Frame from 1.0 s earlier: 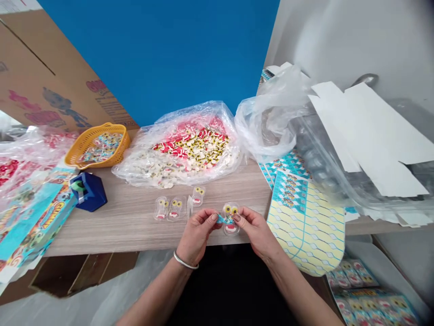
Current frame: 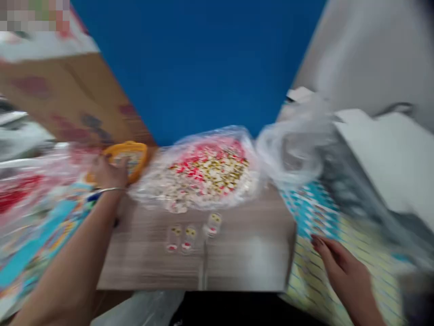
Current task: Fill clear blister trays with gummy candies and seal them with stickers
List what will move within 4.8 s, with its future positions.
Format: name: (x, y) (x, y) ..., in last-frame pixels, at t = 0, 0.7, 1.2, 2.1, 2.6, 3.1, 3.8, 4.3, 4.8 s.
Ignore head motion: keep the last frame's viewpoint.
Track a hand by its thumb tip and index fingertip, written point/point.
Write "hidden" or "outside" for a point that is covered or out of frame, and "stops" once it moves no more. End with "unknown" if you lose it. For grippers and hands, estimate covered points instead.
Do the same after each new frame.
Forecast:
clear blister tray with gummies: (214, 225) (214, 225) (214, 225) (214, 225) (225, 229) (251, 256) (253, 254) (251, 255) (239, 271)
yellow sheet with blue stickers: (342, 263) (382, 301) (371, 307) (368, 299) stops
blue printed sticker strip: hidden hidden (345, 274) (344, 261) (188, 224) (242, 243) (257, 261) (253, 257) (241, 273)
left hand: (145, 160)/(136, 159) (352, 283)/(336, 268) (342, 280)/(337, 275) (326, 273)/(336, 278) (185, 238)/(183, 240) (231, 246)/(231, 250) (254, 258)/(245, 258) (248, 250)/(244, 243) (239, 267)/(233, 263)

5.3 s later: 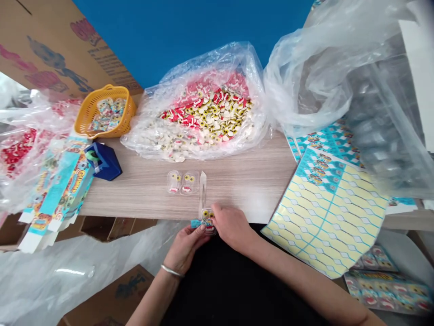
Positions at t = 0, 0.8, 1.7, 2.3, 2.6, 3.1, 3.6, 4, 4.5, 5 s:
clear blister tray with gummies: (208, 221) (221, 207) (241, 210) (253, 195) (247, 199) (237, 188) hidden hidden hidden hidden
yellow sheet with blue stickers: (327, 212) (327, 212) (327, 212) (327, 212) (327, 212) (327, 212) (327, 212) (327, 212) (332, 217) (316, 217)
blue printed sticker strip: (206, 224) (221, 207) (235, 209) (246, 197) (244, 201) (235, 191) hidden hidden hidden hidden
left hand: (208, 226)/(208, 226) (223, 206)/(214, 201) (242, 209)/(236, 205) (233, 191)/(227, 193) (238, 190)/(233, 190) (231, 187)/(233, 189) (100, 100)/(90, 103) (285, 185)/(283, 175) (304, 196)/(299, 194) (297, 194)/(292, 190)
right hand: (215, 216)/(215, 214) (239, 207)/(239, 201) (236, 205)/(232, 200) (255, 191)/(251, 196) (252, 195)/(247, 199) (240, 190)/(238, 192) unknown

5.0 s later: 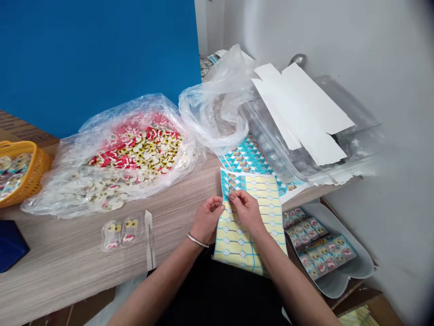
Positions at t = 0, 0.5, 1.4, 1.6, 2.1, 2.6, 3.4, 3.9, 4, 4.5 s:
yellow sheet with blue stickers: (250, 220) (247, 218) (242, 218) (243, 218) (240, 219) (239, 219) (237, 220) (239, 218) (237, 218) (235, 219)
left hand: (227, 207)/(225, 204) (227, 207)/(225, 205) (225, 206)/(222, 204) (224, 207)/(222, 204) (220, 208)/(218, 204) (221, 206)/(219, 206) (220, 208)/(219, 206) (213, 210)/(214, 204) (213, 212)/(218, 205) (209, 206)/(207, 199)
right hand: (231, 196)/(229, 200) (230, 196)/(228, 201) (224, 200)/(223, 203) (226, 197)/(226, 201) (224, 198)/(222, 198) (221, 204)/(219, 207) (221, 205)/(219, 209) (224, 203)/(224, 205) (223, 204)/(223, 205) (225, 200)/(225, 204)

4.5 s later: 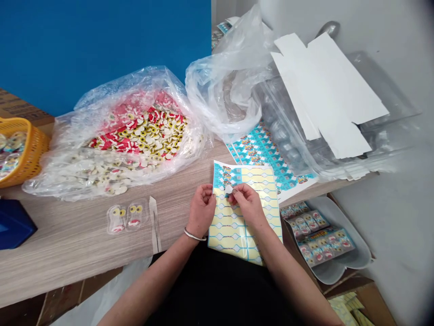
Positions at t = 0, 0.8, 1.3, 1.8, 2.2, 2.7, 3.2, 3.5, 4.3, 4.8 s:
clear blister tray with gummies: (136, 215) (136, 215) (131, 218) (132, 221) (177, 213) (172, 211) (177, 209) (177, 209) (173, 221) (163, 242)
yellow sheet with blue stickers: (244, 211) (293, 213) stops
blue printed sticker strip: (230, 197) (190, 189) (50, 237) (77, 230) (157, 201) (171, 206) (178, 213) (177, 211) (173, 223) (161, 244)
left hand: (216, 196)/(213, 188) (180, 214)/(185, 208) (51, 255)/(57, 257) (71, 248)/(80, 249) (147, 215)/(151, 215) (157, 213)/(162, 217) (171, 212)/(162, 225) (170, 208)/(162, 220) (167, 218)/(159, 228) (155, 255)/(158, 260)
right hand: (232, 191)/(233, 194) (189, 217)/(179, 212) (136, 233)/(126, 205) (132, 234)/(126, 209) (178, 227)/(172, 201) (198, 195)/(194, 185) (187, 208)/(186, 203) (183, 208)/(184, 201) (182, 215)/(179, 210) (172, 233)/(169, 232)

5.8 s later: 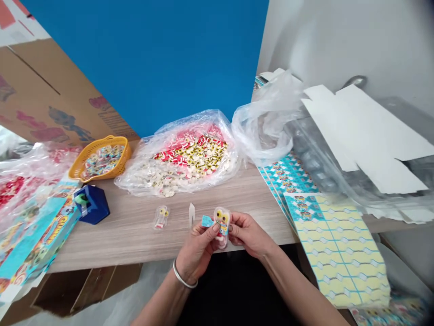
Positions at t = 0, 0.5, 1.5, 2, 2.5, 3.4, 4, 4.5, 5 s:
clear blister tray with gummies: (221, 227) (225, 218) (224, 218) hidden hidden hidden hidden hidden hidden
yellow sheet with blue stickers: (336, 249) (336, 249) (336, 249) (336, 249) (364, 284) (274, 215) (275, 229) (275, 229) (272, 232)
blue printed sticker strip: (220, 227) (222, 218) (223, 221) hidden hidden hidden hidden hidden hidden
left hand: (220, 225)/(220, 227) (226, 217)/(223, 217) (217, 219)/(221, 222) unknown
right hand: (226, 226)/(228, 230) (231, 215)/(230, 218) (226, 218)/(224, 217) (298, 224)/(292, 223) (327, 296)/(328, 269) (255, 254)/(245, 230) (249, 194)/(246, 191) (250, 200)/(244, 199) (259, 189)/(259, 194)

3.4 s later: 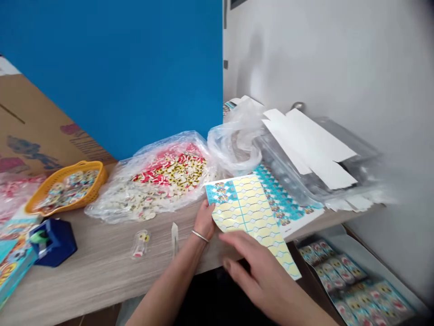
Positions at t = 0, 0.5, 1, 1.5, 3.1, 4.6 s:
clear blister tray with gummies: (141, 244) (141, 244) (141, 244) (141, 244) (182, 243) (194, 243)
yellow sheet with blue stickers: (251, 222) (251, 235) (252, 235) (251, 240) (248, 233) (248, 233)
blue printed sticker strip: hidden hidden hidden (235, 204) hidden (193, 246)
left hand: (220, 202)/(218, 201) (224, 211)/(222, 209) (228, 215)/(227, 211) (222, 219)/(220, 212) unknown
right hand: (230, 260)/(219, 239) (227, 205)/(224, 203) (228, 211)/(223, 211) (236, 199)/(236, 204) (193, 248)/(191, 233) (200, 240)/(200, 235)

